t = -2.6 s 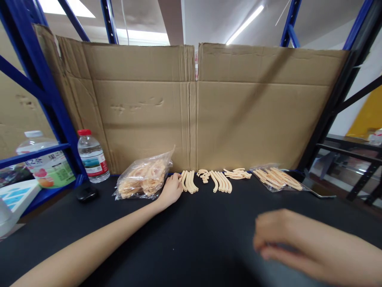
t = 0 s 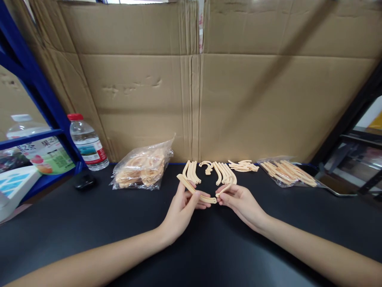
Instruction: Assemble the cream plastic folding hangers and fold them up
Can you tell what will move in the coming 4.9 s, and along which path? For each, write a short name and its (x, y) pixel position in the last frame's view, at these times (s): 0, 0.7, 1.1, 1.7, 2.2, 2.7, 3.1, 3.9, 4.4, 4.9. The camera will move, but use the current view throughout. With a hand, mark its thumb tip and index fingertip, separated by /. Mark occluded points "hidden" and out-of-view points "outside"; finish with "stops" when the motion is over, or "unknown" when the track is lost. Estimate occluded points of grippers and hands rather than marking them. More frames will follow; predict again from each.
cream plastic hanger arm: (195, 191) (196, 198) (197, 202) (194, 199) (192, 200) (189, 201) (185, 196) stops
cream plastic hanger hook: (224, 190) (221, 183) (220, 182) (221, 186) (219, 184) (221, 187) (217, 182) (211, 183) stops
cream plastic hanger arm: (218, 174) (218, 174) (218, 174) (218, 174) (218, 174) (218, 174) (217, 167) (230, 174) (212, 183) (228, 180)
left hand: (203, 191)/(195, 187) (211, 203)/(204, 202) (211, 204)/(204, 206) (213, 207)/(205, 204) (216, 205)/(207, 206) (216, 207)/(214, 204) (210, 199)/(210, 196) (214, 201)/(210, 198) (213, 202)/(209, 200) (214, 204)/(212, 202)
right hand: (219, 196)/(219, 194) (219, 197)/(218, 200) (218, 199)/(218, 201) (213, 200)/(216, 204) (215, 199)/(217, 203) (215, 202)/(215, 197) (222, 184)/(212, 179) (237, 169)/(231, 168) (227, 185)/(225, 177) (222, 193)/(221, 191)

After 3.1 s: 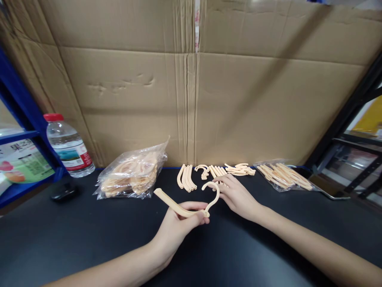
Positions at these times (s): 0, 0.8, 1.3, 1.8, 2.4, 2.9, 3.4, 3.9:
cream plastic hanger arm: (178, 209) (176, 208) (177, 209) (179, 209) (182, 212) (182, 215) (179, 212) (180, 192)
cream plastic hanger hook: (214, 191) (204, 193) (205, 199) (204, 196) (209, 202) (209, 203) (206, 195) (200, 183)
cream plastic hanger arm: (213, 172) (229, 180) (208, 191) (227, 188) (227, 200) (221, 199) (221, 196) (224, 202)
left hand: (207, 213)/(207, 207) (212, 215)/(207, 211) (210, 216)/(205, 213) (212, 218)/(209, 215) (214, 227)/(213, 224) (214, 226)/(211, 222) (213, 219)/(209, 217) (196, 197)/(190, 197)
right hand: (219, 193)/(208, 187) (235, 177)/(229, 175) (225, 195)/(223, 185) (220, 206)/(219, 202) (214, 217)/(213, 218) (213, 220)/(212, 219) (211, 219)/(211, 215) (233, 205)/(234, 201)

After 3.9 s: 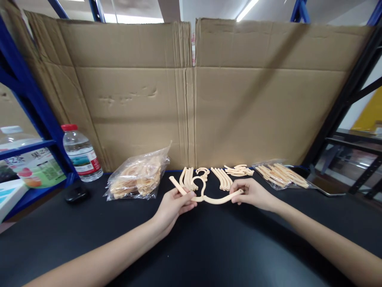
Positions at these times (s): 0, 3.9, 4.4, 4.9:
cream plastic hanger arm: (183, 191) (194, 238) stops
cream plastic hanger hook: (201, 183) (218, 218) stops
cream plastic hanger arm: (224, 199) (233, 209) stops
left hand: (197, 193)/(192, 194) (184, 181)/(181, 178) (183, 177)/(179, 174) (183, 177)/(179, 174)

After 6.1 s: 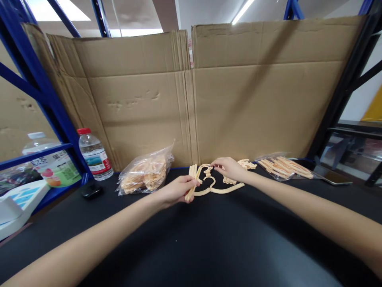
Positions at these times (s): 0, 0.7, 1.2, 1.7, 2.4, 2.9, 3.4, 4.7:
cream plastic hanger arm: (193, 185) (194, 191) (195, 192) (192, 189) (192, 200) (194, 198) (195, 192) (189, 190)
cream plastic hanger hook: hidden (203, 166) (210, 172) (220, 176) (216, 180) (218, 182) (221, 182) (208, 178)
left hand: (202, 180)/(199, 187) (203, 188)/(198, 188) (213, 203)/(201, 194) (212, 195)/(203, 194) (215, 200)/(207, 200) (216, 204)/(206, 203) (217, 201)/(208, 199) (213, 194)/(210, 193)
right hand: (214, 168)/(209, 168) (207, 168)/(205, 169) (217, 182)/(213, 179) (216, 194)/(215, 187) (215, 194)/(215, 197) (214, 197)/(220, 200) (215, 197)/(220, 200) (224, 178)/(221, 180)

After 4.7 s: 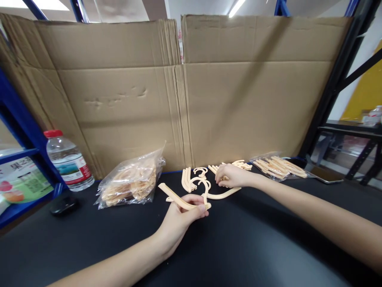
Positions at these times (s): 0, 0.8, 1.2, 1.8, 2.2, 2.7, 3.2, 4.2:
cream plastic hanger arm: (181, 202) (182, 205) (186, 208) (187, 213) (186, 210) (187, 213) (186, 216) (180, 209)
cream plastic hanger hook: (204, 186) (202, 196) (207, 202) (203, 214) (202, 210) (203, 214) (202, 213) (205, 192)
cream plastic hanger arm: (216, 174) (215, 179) (225, 189) (226, 198) (229, 196) (226, 201) (222, 203) (228, 209)
left hand: (209, 206)/(205, 204) (212, 211)/(207, 208) (218, 219)/(213, 216) (218, 224)/(216, 220) (217, 221)/(214, 218) (218, 227)/(215, 222) (216, 224)/(213, 222) (192, 207)/(189, 207)
right hand: (220, 183)/(217, 186) (228, 192)/(225, 184) (220, 208)/(220, 202) (218, 215)/(218, 212) (217, 214)/(217, 210) (218, 217)/(217, 214) (217, 217)/(218, 216) (237, 208)/(238, 203)

